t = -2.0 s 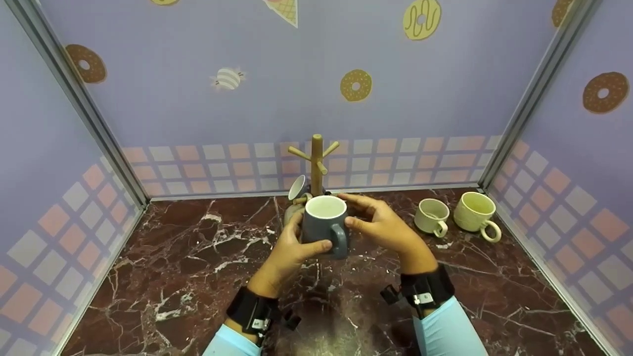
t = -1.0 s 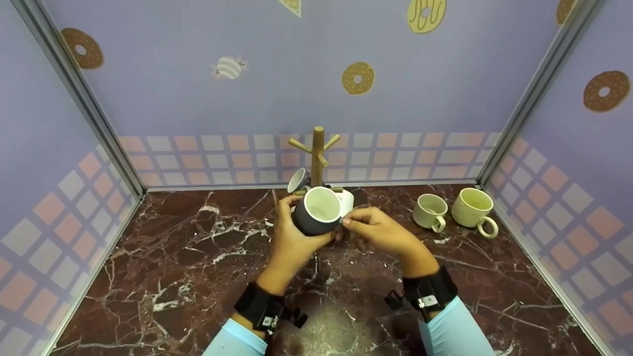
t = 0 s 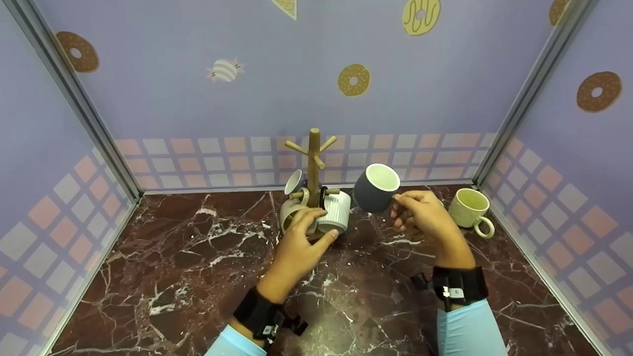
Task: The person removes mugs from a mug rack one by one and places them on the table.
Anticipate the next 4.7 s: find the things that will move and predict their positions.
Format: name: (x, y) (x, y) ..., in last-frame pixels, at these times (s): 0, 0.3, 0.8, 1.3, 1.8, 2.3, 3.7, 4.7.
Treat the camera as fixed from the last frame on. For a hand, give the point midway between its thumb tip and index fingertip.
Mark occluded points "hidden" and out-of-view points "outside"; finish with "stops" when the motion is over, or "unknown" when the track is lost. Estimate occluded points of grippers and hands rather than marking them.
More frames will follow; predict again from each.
dark gray mug: (376, 188) (385, 190) (389, 206) (386, 211) (387, 212) (384, 213) hidden hidden
white ribbed mug with black handle: (335, 211) (335, 211) (335, 211) (335, 211) (335, 211) (335, 211) (335, 211) (322, 221)
purple mug: (296, 183) (296, 183) (296, 183) (296, 183) (296, 183) (296, 183) (296, 183) (325, 191)
beige mug: (292, 214) (292, 214) (292, 214) (292, 214) (292, 214) (292, 214) (301, 218) (278, 208)
left hand: (329, 217) (341, 226) (356, 238) (359, 243) (357, 241) (333, 222) (300, 200) (302, 203)
right hand: (391, 200) (395, 203) (394, 212) (389, 219) (391, 219) (388, 195) (303, 131) (304, 136)

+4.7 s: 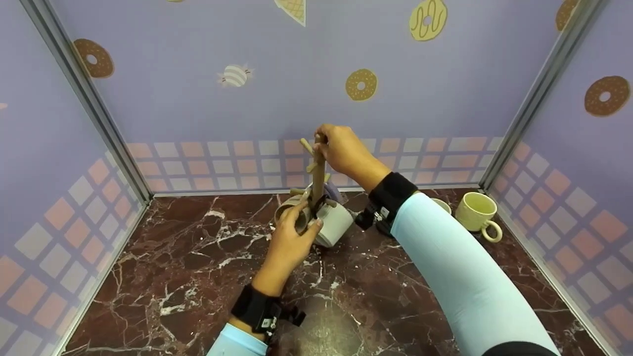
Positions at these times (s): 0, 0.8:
white ribbed mug with black handle: (334, 223) (315, 226)

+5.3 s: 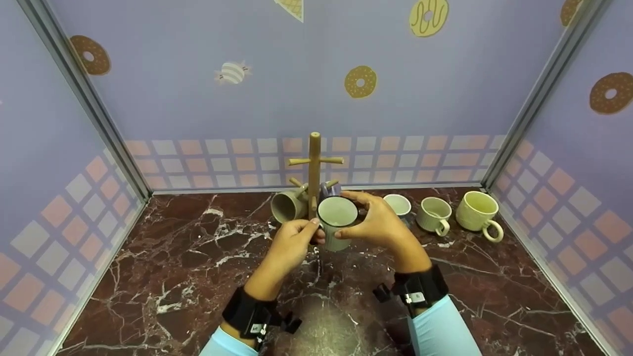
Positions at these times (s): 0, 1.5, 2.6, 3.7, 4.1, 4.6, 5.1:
white ribbed mug with black handle: (336, 222) (273, 205) (250, 219) stops
left hand: (317, 225) (253, 207) (239, 220) (234, 231) (233, 230) (258, 209) (289, 213)
right hand: (334, 209) (333, 206) (297, 245) (286, 248) (287, 248) (297, 235) (316, 209)

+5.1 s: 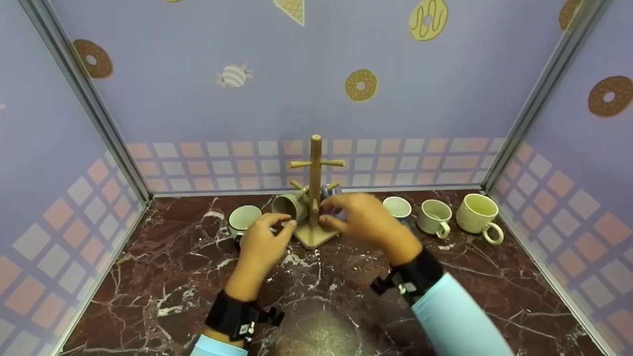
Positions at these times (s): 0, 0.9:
left hand: (290, 216) (308, 216)
right hand: (317, 212) (307, 134)

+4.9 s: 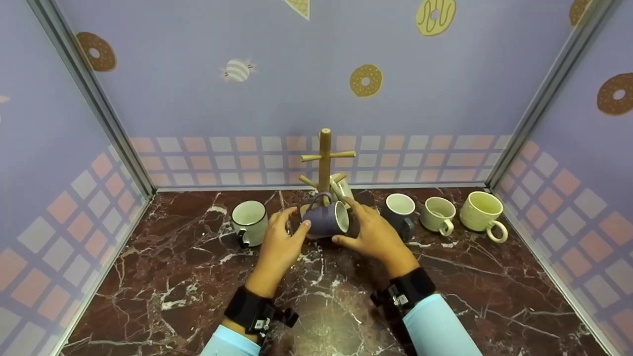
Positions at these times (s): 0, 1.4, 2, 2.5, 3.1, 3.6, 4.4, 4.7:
purple mug: (325, 220) (325, 218) (335, 229) (334, 245) (337, 251) (330, 233) (247, 195) (216, 191)
left hand: (299, 211) (307, 213) (307, 211) (319, 223) (319, 235) (307, 224) (223, 193) (195, 194)
right hand: (335, 214) (329, 211) (336, 224) (331, 239) (331, 247) (335, 222) (324, 235) (318, 239)

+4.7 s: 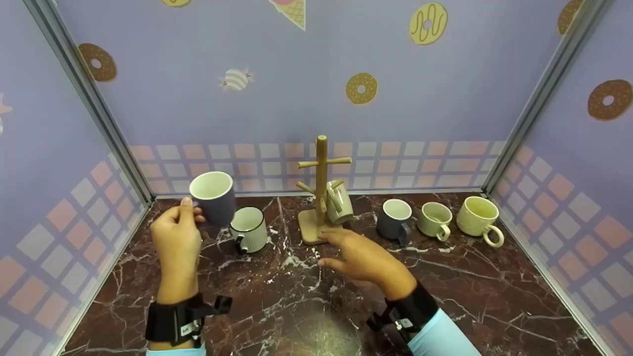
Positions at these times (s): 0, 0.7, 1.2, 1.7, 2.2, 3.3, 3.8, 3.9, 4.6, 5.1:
purple mug: (214, 198) (196, 214) (205, 224) (206, 225) (207, 227) (209, 229) (205, 228) stops
left hand: (193, 201) (180, 217) (190, 226) (192, 228) (192, 234) (191, 234) (221, 207) (236, 207) (314, 234) (325, 241)
right hand: (316, 244) (297, 263) (289, 265) (286, 268) (287, 267) (291, 262) (301, 256) (305, 254) (333, 230) (345, 197)

